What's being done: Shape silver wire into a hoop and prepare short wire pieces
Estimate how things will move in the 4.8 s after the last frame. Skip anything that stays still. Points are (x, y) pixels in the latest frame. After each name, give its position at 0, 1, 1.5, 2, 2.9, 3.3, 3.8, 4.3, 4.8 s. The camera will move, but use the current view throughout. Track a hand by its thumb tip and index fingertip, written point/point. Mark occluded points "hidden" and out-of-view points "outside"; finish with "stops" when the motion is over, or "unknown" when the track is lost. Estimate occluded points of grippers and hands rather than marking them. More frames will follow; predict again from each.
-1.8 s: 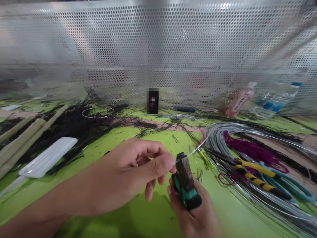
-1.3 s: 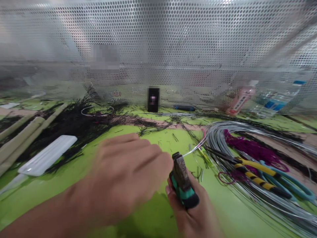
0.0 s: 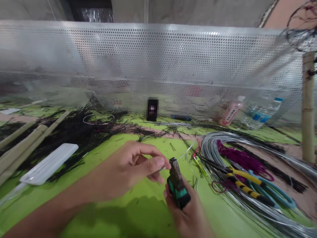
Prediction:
green and black pliers: (178, 184) (181, 189) (183, 191) (182, 183) (181, 188) (181, 188) (183, 188) (186, 189) (182, 188)
silver wire hoop: (168, 166) (169, 170) (169, 172) (172, 163) (171, 168) (166, 171) (168, 172) (186, 162) (166, 172)
left hand: (159, 157)/(169, 169) (165, 172)/(158, 180) (164, 171)/(167, 146) unknown
right hand: (161, 188)/(164, 191) (165, 190)/(166, 196) (166, 193)/(166, 195) (165, 189)/(167, 193) (164, 190)/(166, 194) (164, 191)/(166, 195) (166, 191)/(167, 194) (166, 191)/(166, 194) (164, 192)/(165, 195)

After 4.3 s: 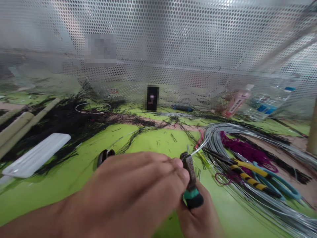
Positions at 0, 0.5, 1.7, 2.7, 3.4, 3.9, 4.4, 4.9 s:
green and black pliers: (191, 183) (186, 182) (185, 185) (185, 183) (183, 186) stops
silver wire hoop: (193, 153) (169, 165) (171, 165) (189, 155) (171, 167) (169, 164) (167, 167) (167, 167)
left hand: (173, 179)/(189, 185) (178, 150)/(178, 179) (172, 170)/(175, 153) (174, 172)/(181, 189) (177, 172)/(167, 179) (162, 183)/(161, 189) (165, 169)/(170, 157) (169, 170)/(166, 174)

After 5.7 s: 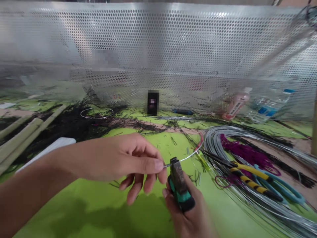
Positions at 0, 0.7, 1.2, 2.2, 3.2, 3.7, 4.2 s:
green and black pliers: (180, 186) (178, 187) (180, 182) (177, 190) (202, 199) (199, 204) (199, 204)
silver wire hoop: (167, 166) (166, 167) (166, 163) (162, 176) (157, 170) (155, 173) (162, 192)
left hand: (176, 174)/(161, 190) (171, 178)/(157, 177) (160, 171)/(156, 186) (160, 182)/(153, 202) (146, 181)/(150, 177) (141, 182)/(144, 176) (146, 197)/(154, 195)
right hand: (162, 187)/(163, 187) (162, 186)/(164, 190) (167, 187)/(167, 192) (166, 192)/(171, 202) (206, 207)/(203, 204) (182, 163)/(177, 159) (179, 180)/(176, 190)

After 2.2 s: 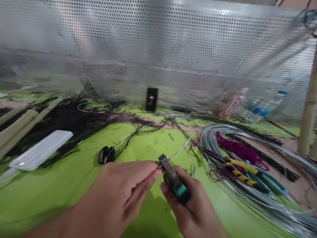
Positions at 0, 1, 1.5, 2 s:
green and black pliers: (173, 180) (196, 190) stops
silver wire hoop: (159, 167) (155, 160) (153, 163) (159, 180)
left hand: (158, 171)/(150, 189) (144, 170)/(148, 167) (140, 171)/(142, 166) (144, 185)/(152, 184)
right hand: (163, 182)/(167, 191) (200, 198)/(196, 195) (179, 154)/(175, 150) (176, 169)/(173, 179)

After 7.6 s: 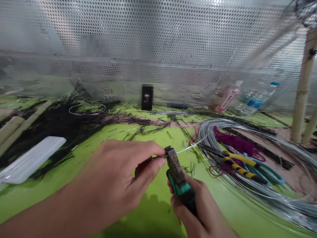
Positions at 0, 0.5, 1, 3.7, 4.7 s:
green and black pliers: (179, 180) (183, 168) (228, 172) (206, 182) (199, 178)
silver wire hoop: (165, 156) (174, 137) (148, 133) (200, 143) (204, 151)
left hand: (163, 158)/(160, 169) (165, 140)/(168, 144) unknown
right hand: (177, 198)/(170, 183) (174, 182)/(169, 172) (229, 208)/(183, 154) (196, 196)/(192, 172) (187, 184)/(184, 185)

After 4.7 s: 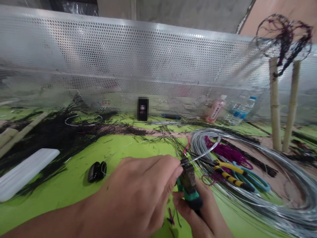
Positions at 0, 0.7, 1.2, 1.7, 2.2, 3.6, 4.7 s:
green and black pliers: (189, 186) (192, 174) (170, 141) (161, 136) (162, 139) (173, 169) (183, 168)
silver wire hoop: (191, 161) (186, 160) (175, 157) (167, 157) (170, 159) (178, 148) (175, 159)
left hand: (174, 171)/(176, 183) (175, 169)/(166, 193) (169, 157)/(157, 193) (165, 155)/(148, 185) (174, 153)/(150, 187) (161, 160)/(138, 197) (162, 160)/(160, 175)
right hand: (178, 193)/(176, 194) (178, 175)/(174, 168) (156, 141)/(155, 122) (148, 134)/(145, 122) (149, 138)/(145, 122) (165, 177)/(167, 177) (170, 171)/(166, 163)

